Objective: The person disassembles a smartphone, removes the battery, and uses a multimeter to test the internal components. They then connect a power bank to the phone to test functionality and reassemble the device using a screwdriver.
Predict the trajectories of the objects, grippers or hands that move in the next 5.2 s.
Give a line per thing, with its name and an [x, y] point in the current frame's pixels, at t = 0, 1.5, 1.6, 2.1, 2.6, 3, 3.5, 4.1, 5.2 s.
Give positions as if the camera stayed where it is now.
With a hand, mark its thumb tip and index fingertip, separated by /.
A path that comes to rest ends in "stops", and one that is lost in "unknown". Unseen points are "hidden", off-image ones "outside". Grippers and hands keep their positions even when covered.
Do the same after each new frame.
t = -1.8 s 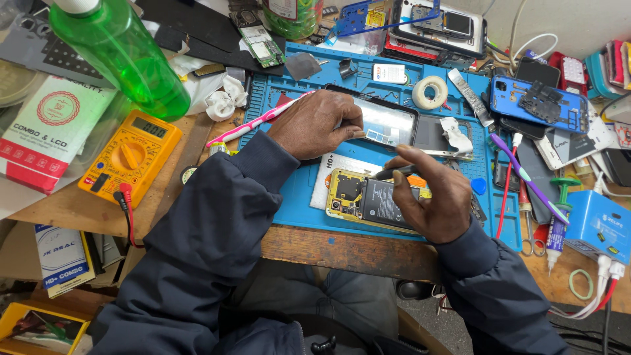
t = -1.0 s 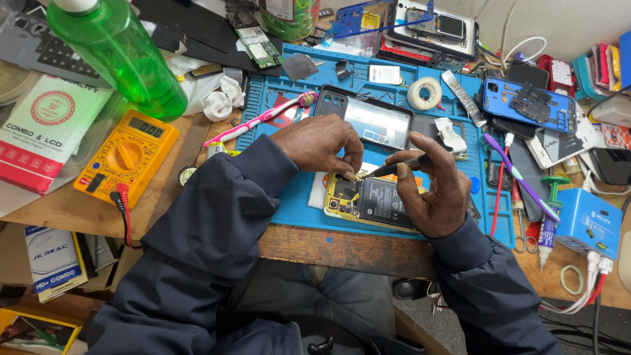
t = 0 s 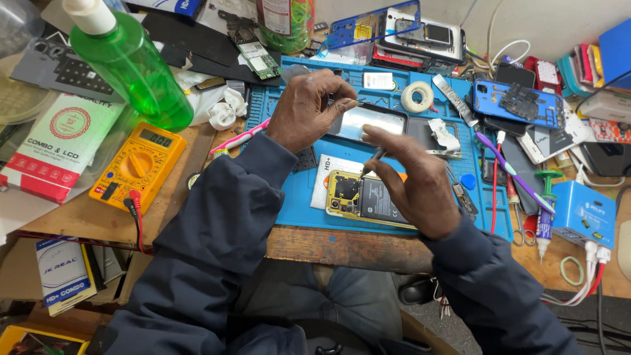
black precision screwdriver: [375, 161] [373, 161] [375, 157] [383, 155] [395, 135] [403, 134] [394, 140] [419, 153] [385, 168]
left hand: [356, 102]/[353, 96] [345, 82]/[341, 79] [345, 83]/[342, 81] [352, 131]/[351, 122] [338, 187]/[329, 158] [339, 187]/[327, 158] [350, 124]/[330, 116] [344, 175]/[328, 150] [344, 193]/[334, 171]
right hand: [369, 162]/[374, 125] [365, 173]/[372, 127] [368, 169]/[375, 124] [378, 166]/[390, 129] [380, 142]/[404, 108] [388, 140]/[419, 104] [381, 144]/[407, 113] [409, 150]/[446, 119] [379, 166]/[407, 136]

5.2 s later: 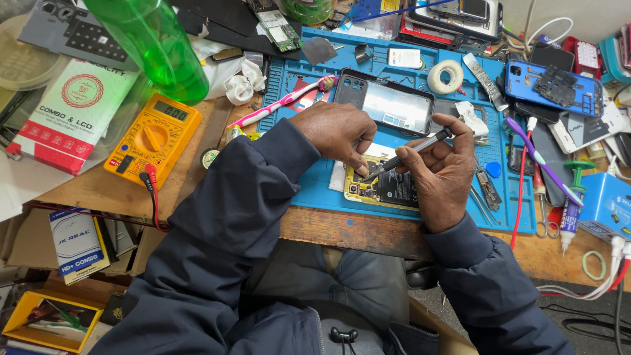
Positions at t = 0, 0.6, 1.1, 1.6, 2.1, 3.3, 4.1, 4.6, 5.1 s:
black precision screwdriver: [408, 153] [407, 153] [406, 154] [394, 171] [385, 157] [392, 158] [387, 157] [490, 148] [476, 151]
small black POCO camera cover plate: [325, 141] [325, 141] [325, 141] [325, 141] [325, 141] [318, 133] [307, 93] [344, 133] [368, 164]
left hand: [362, 178]/[352, 155] [363, 179]/[352, 156] [363, 180]/[351, 156] [362, 179]/[352, 155] [338, 212]/[366, 148] [321, 156]/[323, 96] [275, 87]/[321, 81] [340, 139]/[335, 107] [368, 168]/[370, 137]
right hand: [402, 151]/[434, 119] [400, 151]/[433, 120] [399, 152]/[430, 121] [382, 178]/[405, 141] [380, 169]/[384, 131] [376, 172]/[391, 126] [374, 173]/[386, 125] [466, 154]/[540, 120] [462, 151]/[529, 123]

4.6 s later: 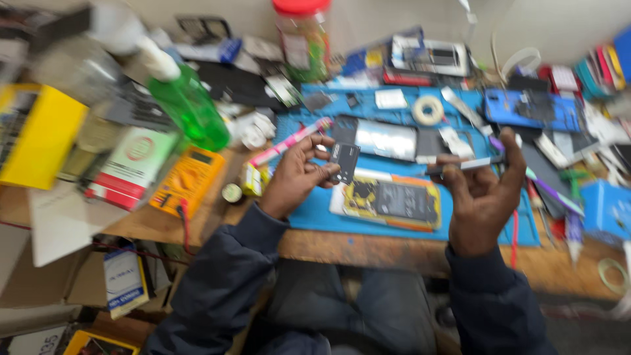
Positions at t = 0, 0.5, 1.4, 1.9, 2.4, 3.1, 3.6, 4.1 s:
black precision screwdriver: [465, 165] [458, 170] [400, 112] [390, 131] [413, 153] [418, 169] stops
small black POCO camera cover plate: [343, 163] [366, 187] [320, 58] [324, 72] [346, 109] [354, 130] stops
left hand: [339, 168]/[334, 143] [365, 190]/[366, 165] [309, 58]/[312, 45] [315, 76]/[306, 56] [338, 102]/[348, 85] [374, 146]/[365, 139] [373, 142]/[365, 136] [374, 141]/[365, 136]
right hand: [446, 172]/[502, 138] [446, 170]/[499, 142] [392, 112]/[417, 69] [384, 136]/[398, 99] [409, 147]/[434, 112] [414, 166]/[440, 137] stops

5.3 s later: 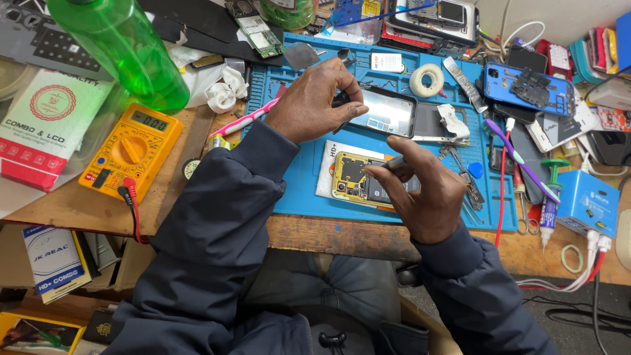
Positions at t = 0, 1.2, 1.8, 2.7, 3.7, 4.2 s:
black precision screwdriver: [388, 166] [386, 167] [388, 162] [436, 140] [427, 140] [427, 139]
small black POCO camera cover plate: [340, 100] [355, 108] [356, 108] [355, 130] [357, 169] [357, 171]
left hand: [364, 111]/[354, 106] [356, 95]/[356, 87] [346, 85]/[356, 86] [354, 109]/[354, 112] [344, 199]/[348, 139] [345, 192]/[347, 148]
right hand: [371, 173]/[391, 135] [382, 172]/[396, 129] [379, 173]/[393, 132] [424, 146]/[483, 103] [413, 147]/[463, 105] [411, 145]/[460, 105]

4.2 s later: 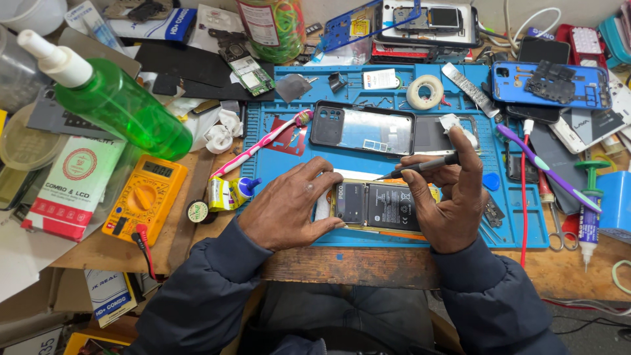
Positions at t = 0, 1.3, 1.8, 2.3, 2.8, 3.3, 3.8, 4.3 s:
black precision screwdriver: [422, 166] [399, 176] [373, 169] [376, 163] [383, 160] [370, 159] [374, 158] [377, 159]
small black POCO camera cover plate: [351, 203] [322, 174] [336, 116] [329, 126] [344, 153] [345, 157] [343, 155] [352, 155]
left hand: [339, 226]/[339, 179] [312, 161]/[318, 147] [319, 95]/[325, 85] [345, 110]/[337, 108] [374, 177]/[379, 161] [377, 183]/[368, 164] [372, 178]/[371, 158] [378, 184]/[367, 158]
right hand: [407, 172]/[452, 129] [386, 183]/[416, 144] [368, 189]/[358, 139] [373, 166]/[369, 126] [370, 173]/[377, 121] [377, 171]/[371, 128] [368, 169]/[377, 128] [377, 175]/[381, 133]

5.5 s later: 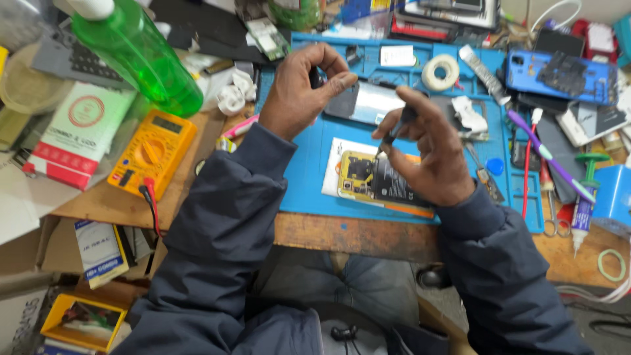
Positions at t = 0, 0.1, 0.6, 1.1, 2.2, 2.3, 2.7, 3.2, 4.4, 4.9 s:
black precision screwdriver: [393, 133] [393, 138] [413, 121] [399, 129] [391, 126] [391, 126] [390, 124] [422, 112] [391, 131] [444, 130]
small black POCO camera cover plate: [317, 77] [315, 77] [337, 113] [349, 135] [325, 83] [328, 84] [316, 140] [328, 164] [321, 164] [316, 165]
left hand: [356, 82]/[344, 80] [356, 75]/[345, 73] [364, 127]/[364, 121] [366, 152]/[365, 147] [356, 85]/[349, 81] [357, 87]/[352, 82] [336, 140]/[333, 133] [349, 168]/[344, 163] [344, 170]/[347, 160] [337, 132]/[341, 139]
right hand: [384, 152]/[397, 90] [379, 160]/[399, 94] [394, 139]/[439, 69] [385, 146]/[412, 83] [377, 143]/[413, 82] [377, 143]/[413, 82] [378, 143]/[414, 82] [406, 122]/[466, 69] [379, 143]/[416, 86] [410, 143]/[489, 115]

